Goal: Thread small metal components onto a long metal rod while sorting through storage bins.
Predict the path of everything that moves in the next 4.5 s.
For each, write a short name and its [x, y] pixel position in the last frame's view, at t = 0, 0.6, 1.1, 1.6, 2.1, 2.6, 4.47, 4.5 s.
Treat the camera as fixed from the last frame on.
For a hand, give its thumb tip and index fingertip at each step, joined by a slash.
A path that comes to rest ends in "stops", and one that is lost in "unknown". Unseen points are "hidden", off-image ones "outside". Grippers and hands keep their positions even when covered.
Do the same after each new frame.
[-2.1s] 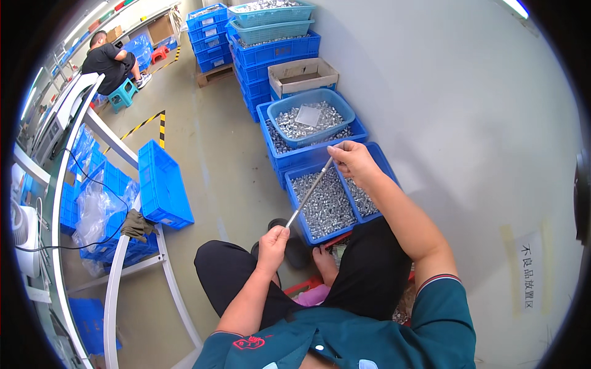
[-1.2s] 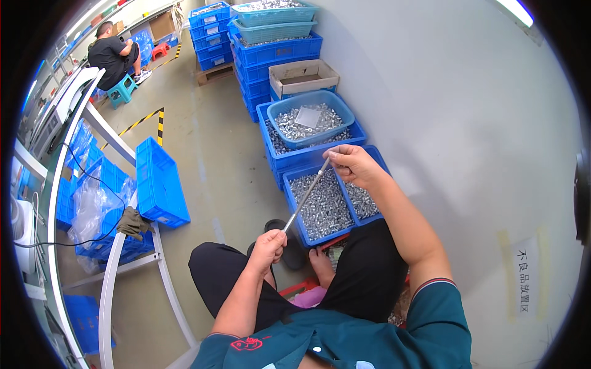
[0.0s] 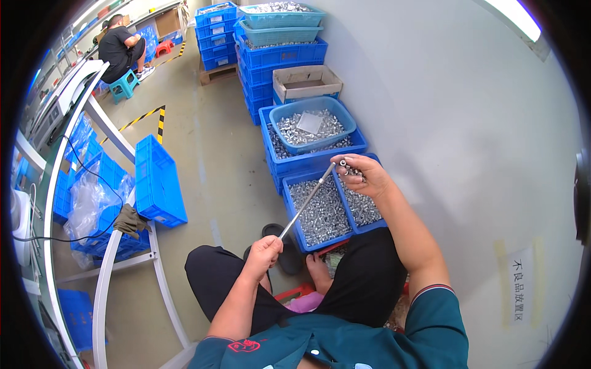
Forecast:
left hand: [279, 240]/[278, 252] [281, 241]/[280, 253] [279, 238]/[280, 246] [284, 227]/[284, 240] [277, 233]/[278, 246] [279, 237]/[281, 246] stops
right hand: [349, 161]/[335, 159] [343, 162]/[338, 165] [321, 177]/[323, 179] [304, 201]/[300, 205] [334, 164]/[328, 169] [338, 158]/[334, 161] [341, 158]/[336, 169] [340, 158]/[335, 169]

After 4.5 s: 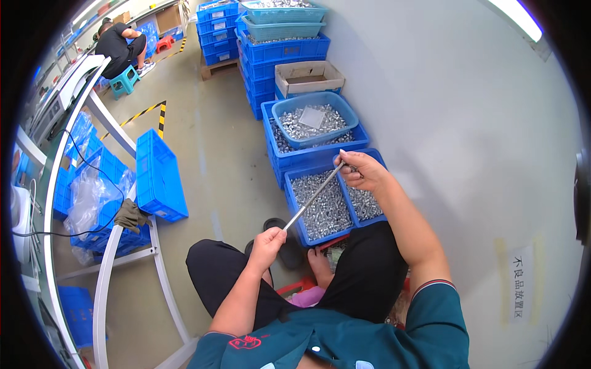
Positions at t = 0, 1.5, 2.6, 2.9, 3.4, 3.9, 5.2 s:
long metal rod: [314, 196] [312, 195] [312, 194] [309, 194] [306, 187] [306, 189] [311, 197]
right hand: [344, 152]/[339, 162] [344, 153]/[340, 159] [347, 140]/[342, 153] [337, 147]/[334, 157] [313, 182]/[312, 185] [339, 164]/[334, 160] [338, 155]/[336, 161]

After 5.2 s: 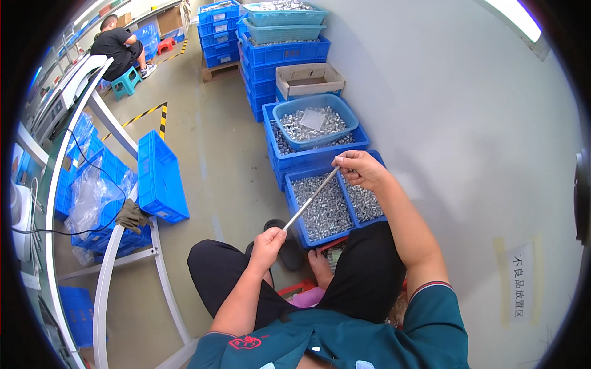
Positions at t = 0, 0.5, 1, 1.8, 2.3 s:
right hand: [338, 157]/[336, 163] [312, 181]/[310, 186] [345, 155]/[341, 152] [337, 148]/[341, 156] [340, 155]/[340, 161]

